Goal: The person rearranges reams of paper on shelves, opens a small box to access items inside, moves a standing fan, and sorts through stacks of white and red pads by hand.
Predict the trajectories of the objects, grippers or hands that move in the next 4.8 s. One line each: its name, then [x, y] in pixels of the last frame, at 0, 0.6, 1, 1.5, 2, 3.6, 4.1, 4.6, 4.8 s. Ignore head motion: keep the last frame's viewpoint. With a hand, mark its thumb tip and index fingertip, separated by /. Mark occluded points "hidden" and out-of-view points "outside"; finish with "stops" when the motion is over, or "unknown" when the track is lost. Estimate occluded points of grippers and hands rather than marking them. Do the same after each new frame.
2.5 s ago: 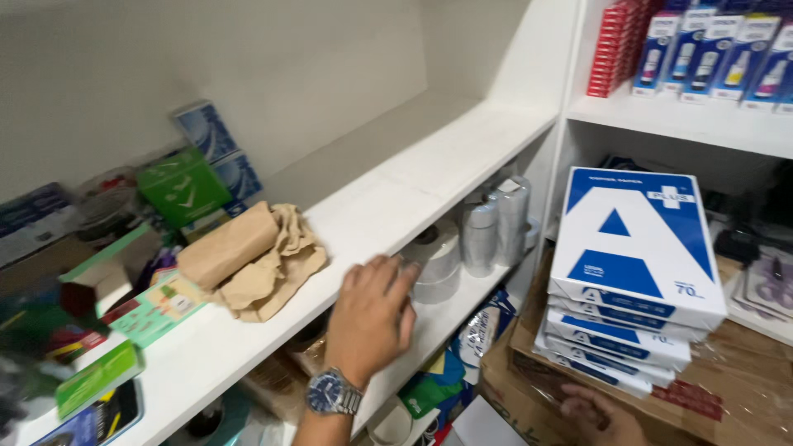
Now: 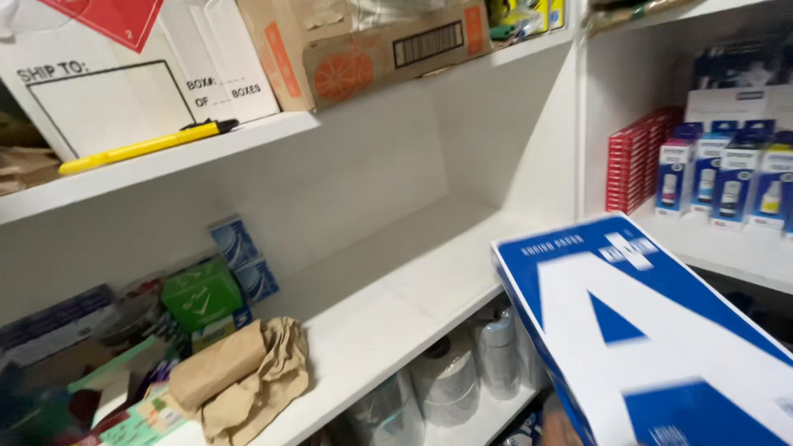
blue and white legal paper ream: [644, 341] [540, 246] [537, 227] [508, 212] [482, 203] [483, 222] stops
blue and white legal paper ream: [670, 354] [670, 354] [670, 354] [670, 354] [670, 354] [654, 408] [659, 394] [666, 375] [592, 278]
left hand: [624, 410]/[563, 389] [522, 323]/[487, 298] [518, 298]/[486, 272] [426, 314]/[403, 309] [425, 312]/[404, 313] [590, 424]/[561, 437] unknown

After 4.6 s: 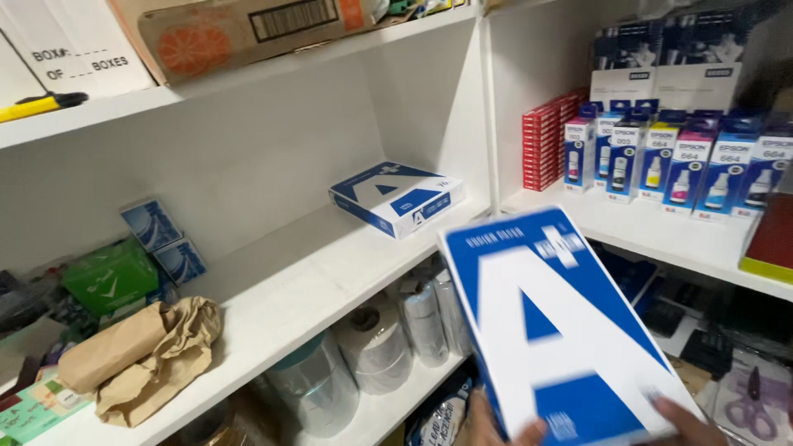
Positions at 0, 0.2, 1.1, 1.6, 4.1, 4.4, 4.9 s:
blue and white legal paper ream: [558, 334] [489, 247] [415, 189] [402, 179] [387, 202] stops
blue and white legal paper ream: [556, 316] [556, 316] [556, 316] [556, 316] [587, 387] [537, 279] [426, 178]
left hand: [542, 431]/[499, 400] [468, 321]/[448, 316] [431, 234]/[396, 227] [415, 217]/[379, 201] [568, 427]/[537, 427] [519, 347]/[476, 319] [420, 226]/[384, 217]
right hand: [670, 410]/[651, 395] [570, 292]/[558, 285] [445, 234]/[468, 197] [432, 249]/[416, 195] [672, 434]/[701, 406] [629, 339]/[607, 332] [478, 193]/[490, 183]

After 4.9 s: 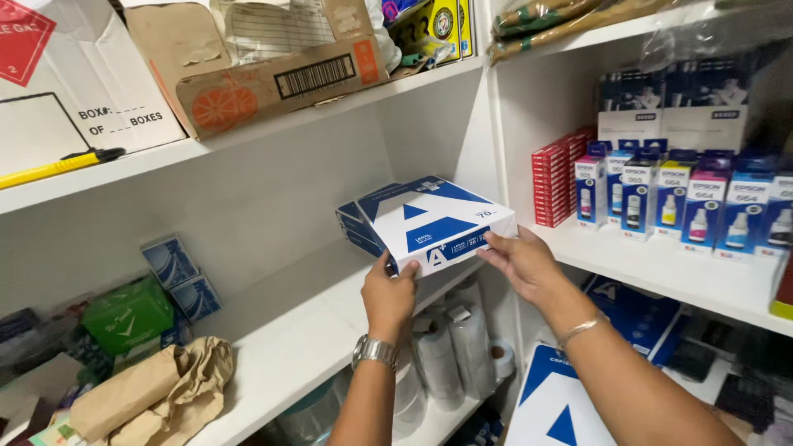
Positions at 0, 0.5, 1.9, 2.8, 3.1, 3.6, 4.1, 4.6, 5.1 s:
blue and white legal paper ream: [434, 221] [413, 202] [409, 221] stops
blue and white legal paper ream: [564, 403] [564, 403] [581, 443] hidden hidden [479, 254] [444, 209] [417, 187] [400, 179]
left hand: [428, 271]/[392, 260] [425, 247]/[388, 235] [536, 408]/[514, 411] unknown
right hand: [485, 236]/[496, 227] [441, 269]/[429, 219] outside unknown

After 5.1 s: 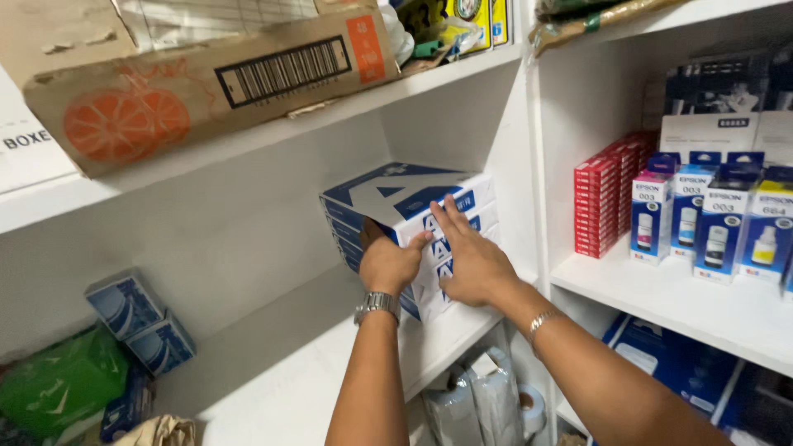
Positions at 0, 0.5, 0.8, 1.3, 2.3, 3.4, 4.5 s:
blue and white letter paper ream: outside outside outside outside outside [327, 331] [328, 310]
left hand: [436, 231]/[395, 250] [451, 271]/[397, 251] outside outside outside [341, 384]/[294, 396] outside
right hand: [448, 288]/[436, 213] [567, 425]/[560, 371] outside outside outside [382, 358]/[377, 345] outside

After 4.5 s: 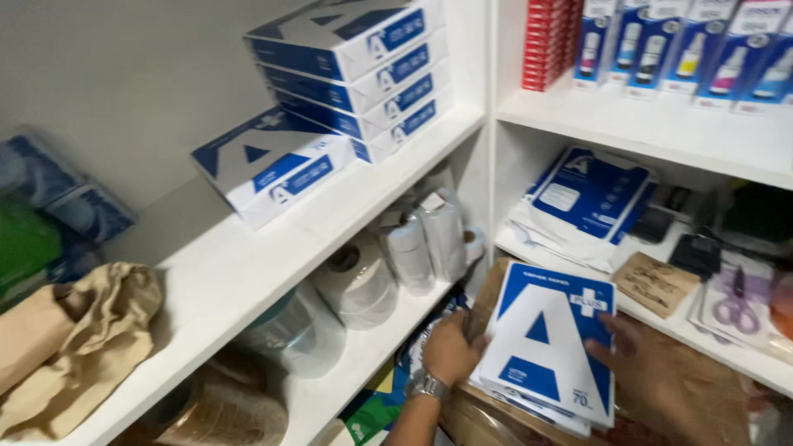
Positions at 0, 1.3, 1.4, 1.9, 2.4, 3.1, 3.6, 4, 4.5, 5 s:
blue and white letter paper ream: [549, 341] [512, 314] [463, 282] [257, 200] [246, 154] [258, 144] [263, 168] stops
blue and white letter paper ream: hidden hidden [547, 368] [547, 368] [547, 368] [547, 368] [547, 368] [547, 350] [558, 365] [512, 301]
left hand: [490, 338]/[467, 313] [460, 406]/[442, 366] [427, 403]/[403, 358] [272, 279]/[256, 271] [262, 222]/[210, 219] [268, 205]/[212, 211] [496, 337]/[484, 327] [507, 383]/[480, 375] [523, 395]/[514, 398] [448, 376]/[429, 361]
right hand: [584, 348]/[598, 322] [571, 375]/[556, 338] [546, 357]/[526, 326] [347, 212]/[350, 208] [309, 226]/[302, 165] [379, 221]/[367, 174] [607, 359]/[593, 368] [576, 403]/[574, 391] [593, 404]/[583, 397] [607, 350]/[593, 318]

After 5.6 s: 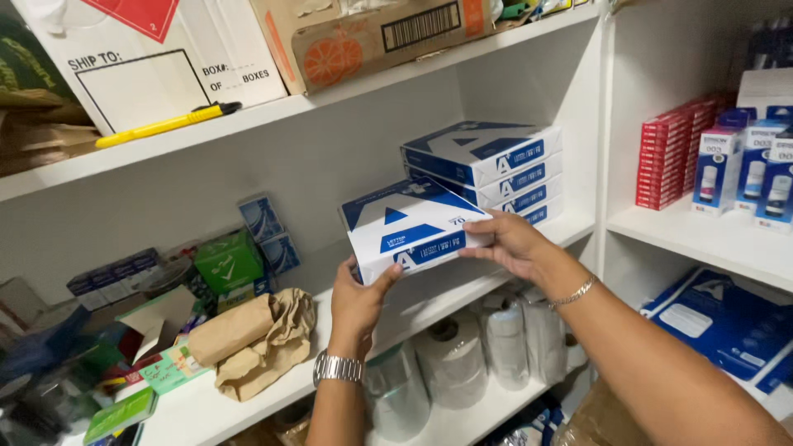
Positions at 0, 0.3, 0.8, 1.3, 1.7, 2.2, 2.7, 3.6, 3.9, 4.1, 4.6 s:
blue and white letter paper ream: [413, 227] [407, 207] [399, 212] hidden hidden hidden hidden [406, 198] stops
left hand: [409, 270]/[363, 266] [403, 248]/[362, 242] [393, 247]/[364, 253] outside outside outside outside outside outside outside outside
right hand: [461, 234]/[463, 218] [466, 235]/[481, 196] [417, 277]/[419, 238] outside outside outside outside outside outside outside outside

